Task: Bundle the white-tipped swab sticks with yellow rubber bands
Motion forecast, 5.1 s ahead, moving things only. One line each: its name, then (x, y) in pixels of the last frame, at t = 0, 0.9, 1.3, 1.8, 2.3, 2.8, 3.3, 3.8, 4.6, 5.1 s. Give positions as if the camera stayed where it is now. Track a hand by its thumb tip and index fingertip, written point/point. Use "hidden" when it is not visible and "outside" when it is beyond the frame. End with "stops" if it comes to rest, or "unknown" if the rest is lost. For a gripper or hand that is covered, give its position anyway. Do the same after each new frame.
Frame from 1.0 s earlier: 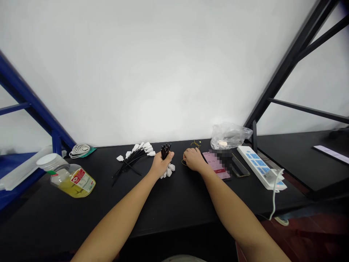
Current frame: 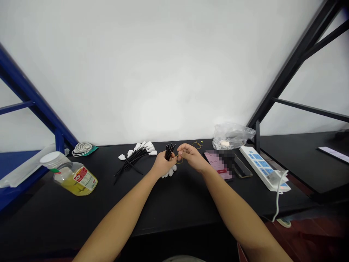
yellow rubber band: (179, 159) (180, 152) (177, 153) (175, 153) (177, 153) (174, 147) (171, 156) (177, 150) (174, 152) (174, 153)
left hand: (178, 158)/(174, 161) (179, 162)/(178, 160) (178, 163)/(180, 157) (179, 159)/(178, 154) (173, 157)/(173, 150) (173, 152)/(172, 150) (170, 147)/(166, 155) (174, 151)/(171, 158) stops
right hand: (178, 152)/(178, 151) (180, 159)/(179, 140) (171, 163)/(175, 144) (171, 162)/(178, 140) (172, 158)/(176, 142) (172, 156)/(177, 141) (171, 162)/(174, 163) (182, 148)/(183, 147) (176, 152)/(176, 153) (174, 155)/(175, 156)

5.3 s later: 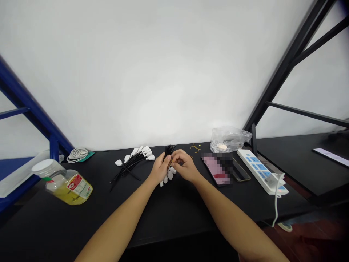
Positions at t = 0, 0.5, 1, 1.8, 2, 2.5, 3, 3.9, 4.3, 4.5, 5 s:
bundle of white-tipped swab sticks: (167, 164) (168, 165) (171, 163) (171, 164) (171, 164) (167, 165) (169, 165) (171, 167) (169, 166) (169, 167) (183, 147)
yellow rubber band: (172, 156) (174, 157) (177, 155) (176, 157) (175, 158) (174, 160) (177, 157) (174, 157) (173, 157) (173, 158) (187, 144)
left hand: (170, 155)/(169, 162) (170, 154)/(169, 162) (173, 157)/(172, 164) (178, 161)/(176, 164) (177, 161)/(173, 157) (170, 154)/(171, 159) (175, 160)/(177, 161) (179, 163)/(179, 164) (173, 160)/(175, 159) (172, 162)/(172, 165) (163, 153)/(163, 155)
right hand: (172, 163)/(173, 163) (184, 156)/(185, 158) (182, 149)/(179, 146) (172, 159)/(172, 158) (173, 159)/(176, 161) (180, 158)/(179, 156) (177, 152)/(178, 148) (174, 159)/(177, 149) (174, 156)/(176, 151) (173, 156)/(173, 156) (192, 143)/(191, 142)

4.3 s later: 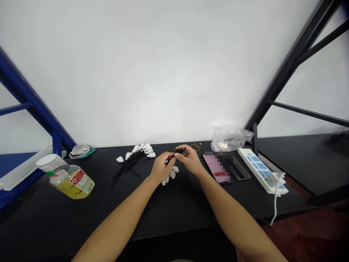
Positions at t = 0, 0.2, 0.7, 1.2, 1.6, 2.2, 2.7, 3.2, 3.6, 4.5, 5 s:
bundle of white-tipped swab sticks: (171, 162) hidden (184, 145) (171, 158) (173, 152) stops
yellow rubber band: (173, 155) (173, 156) (188, 142) (174, 165) (174, 162) (174, 162) hidden hidden hidden hidden hidden
bunch of white-tipped swab sticks: (134, 158) (134, 158) (134, 158) (134, 158) (134, 158) (135, 157) (164, 159) (173, 151) (170, 160) (171, 164) (171, 166)
left hand: (174, 158)/(176, 157) (173, 160)/(173, 162) (163, 151)/(164, 153) (171, 158)/(168, 153) (169, 157)/(168, 150) (147, 149)/(147, 149) (163, 155)/(158, 155) (147, 156)/(147, 155) (155, 149)/(155, 145) (169, 155)/(169, 160) (144, 154)/(141, 153)
right hand: (175, 154)/(177, 149) (174, 154)/(174, 154) (193, 141)/(192, 140) (189, 158)/(182, 151) (183, 157)/(182, 151) (189, 154)/(188, 151) (170, 165)/(167, 164) (176, 159)/(174, 158) (172, 162)/(167, 161) (168, 164)/(172, 166) (169, 162)/(169, 164)

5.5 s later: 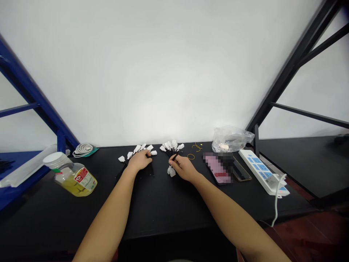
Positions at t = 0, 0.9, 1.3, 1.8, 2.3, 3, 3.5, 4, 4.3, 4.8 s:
left hand: (149, 158)/(150, 157) (171, 155)/(170, 161) (167, 153)/(171, 150) (153, 159)/(156, 157) (156, 157)/(159, 157) (172, 160)/(170, 161) (177, 177)/(180, 173) (178, 179)/(182, 173) (173, 173)/(174, 161) (156, 158)/(158, 157)
right hand: (170, 162)/(170, 163) (171, 161)/(169, 163) (171, 160)/(171, 162) (170, 161)/(171, 163) (170, 161)/(171, 163) (171, 160)/(172, 161) (169, 164)/(170, 164) (174, 156)/(172, 158) (171, 159)/(171, 161) (171, 162)/(172, 163)

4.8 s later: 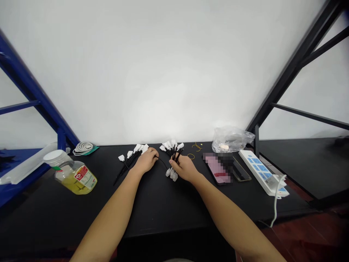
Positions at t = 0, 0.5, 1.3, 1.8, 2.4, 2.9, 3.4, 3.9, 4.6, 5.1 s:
left hand: (156, 157)/(159, 156) (171, 158)/(168, 161) (152, 161)/(148, 156) (160, 149)/(161, 142) (168, 159)/(163, 164) (170, 166)/(166, 166) (177, 178)/(179, 166) (177, 173)/(179, 166) (153, 153)/(151, 149) (139, 151)/(141, 147)

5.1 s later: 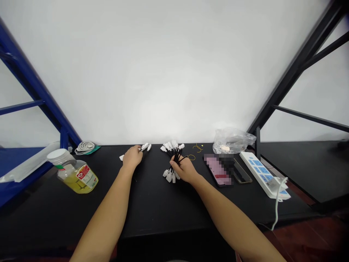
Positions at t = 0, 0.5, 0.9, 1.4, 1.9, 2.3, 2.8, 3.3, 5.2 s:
left hand: (139, 152)/(142, 148) (157, 150)/(164, 144) (166, 159)/(172, 162) (171, 163)/(172, 166) (150, 156)/(148, 154) (153, 150)/(157, 152) (170, 156)/(166, 162) (159, 151)/(158, 151) (174, 159)/(170, 159)
right hand: (171, 161)/(171, 163) (171, 161)/(171, 163) (172, 159)/(172, 159) (172, 158)/(174, 155) (173, 159)/(173, 161) stops

